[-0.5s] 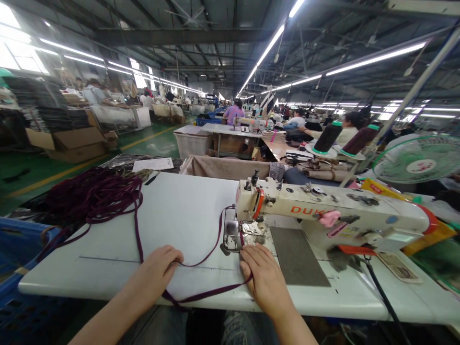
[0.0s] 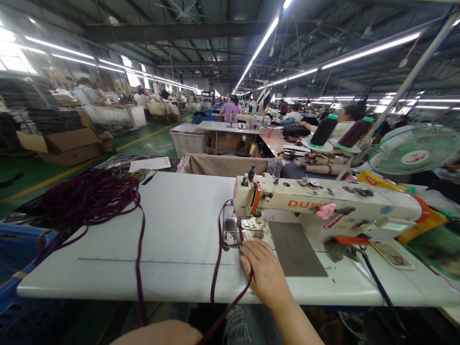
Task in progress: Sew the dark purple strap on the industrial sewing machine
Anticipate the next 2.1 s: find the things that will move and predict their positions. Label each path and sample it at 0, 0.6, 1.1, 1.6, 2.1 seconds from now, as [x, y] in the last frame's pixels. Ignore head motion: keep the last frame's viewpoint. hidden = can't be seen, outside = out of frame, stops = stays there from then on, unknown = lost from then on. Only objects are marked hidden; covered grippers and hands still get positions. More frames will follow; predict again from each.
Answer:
dark purple strap: [247, 283] [238, 286] [237, 238] [247, 260] [253, 278]

